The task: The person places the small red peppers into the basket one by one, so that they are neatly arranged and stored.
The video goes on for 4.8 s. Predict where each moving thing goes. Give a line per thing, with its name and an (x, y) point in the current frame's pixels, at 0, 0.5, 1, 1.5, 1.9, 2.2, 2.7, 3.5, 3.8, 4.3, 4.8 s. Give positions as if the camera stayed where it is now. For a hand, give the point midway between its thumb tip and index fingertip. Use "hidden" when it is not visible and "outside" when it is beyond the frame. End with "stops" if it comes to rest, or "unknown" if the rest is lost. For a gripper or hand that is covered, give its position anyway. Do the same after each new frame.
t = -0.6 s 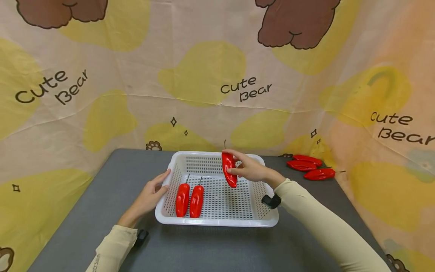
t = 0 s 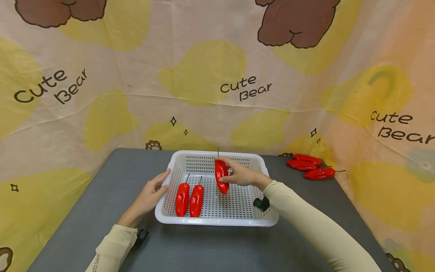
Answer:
small red pepper: (222, 176) (218, 184) (215, 192) (213, 197) (209, 200) stops
right hand: (214, 170) (210, 179) (208, 188) (206, 194) (205, 196) (203, 199) (202, 198) (217, 173) (228, 167) (251, 162) (271, 161)

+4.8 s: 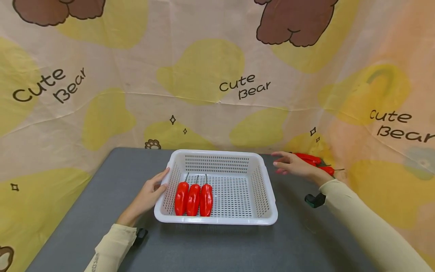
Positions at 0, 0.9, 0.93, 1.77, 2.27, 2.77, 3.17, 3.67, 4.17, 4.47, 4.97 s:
small red pepper: (326, 171) (326, 171) (326, 171) (318, 172) (320, 175) (321, 177) (322, 172) (313, 166) (297, 163) (287, 163) (269, 157)
right hand: (270, 160) (293, 167) (294, 167) (315, 171) unknown

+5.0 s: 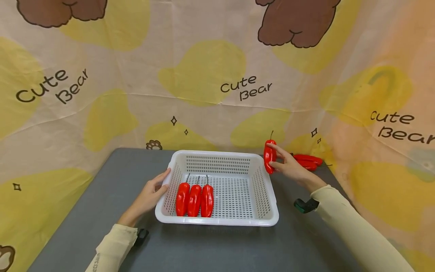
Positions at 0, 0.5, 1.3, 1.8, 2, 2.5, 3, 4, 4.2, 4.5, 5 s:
small red pepper: (270, 156) (255, 157) (235, 160) (228, 167) (225, 173) (221, 188) (220, 200) stops
right hand: (266, 153) (251, 154) (230, 157) (222, 164) (219, 171) (215, 187) (215, 198) (225, 175) (230, 169) (238, 162) (254, 150)

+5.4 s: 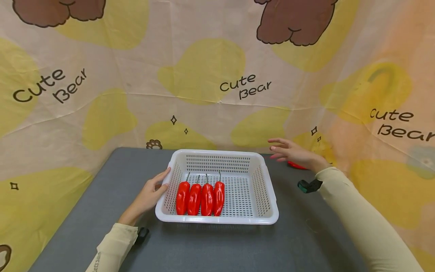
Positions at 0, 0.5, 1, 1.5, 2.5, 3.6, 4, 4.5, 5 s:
small red pepper: (296, 165) (296, 165) (296, 165) (301, 163) (301, 162) (306, 160) (302, 163) (300, 161) (293, 157)
right hand: (267, 145) (283, 147) (294, 155) (295, 162) (293, 165) (296, 169) (298, 168) (294, 159) (287, 155)

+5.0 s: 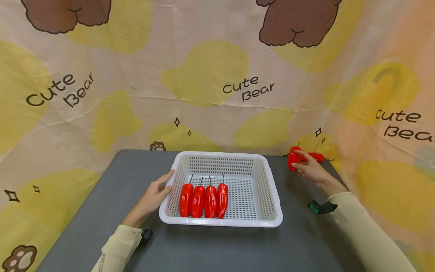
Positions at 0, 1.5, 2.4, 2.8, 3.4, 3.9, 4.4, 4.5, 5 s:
small red pepper: (294, 159) (240, 189) (234, 201) stops
right hand: (291, 157) (235, 195) (230, 206) (229, 206) (231, 204) (233, 204) (240, 188) (242, 186) (252, 177)

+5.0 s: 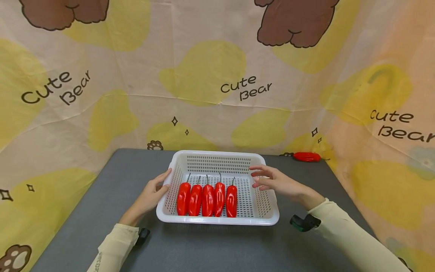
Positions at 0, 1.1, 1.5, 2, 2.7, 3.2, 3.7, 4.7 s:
right hand: (249, 175) (277, 160) (283, 161) (291, 158) (296, 158) (291, 158) (293, 160) (304, 164)

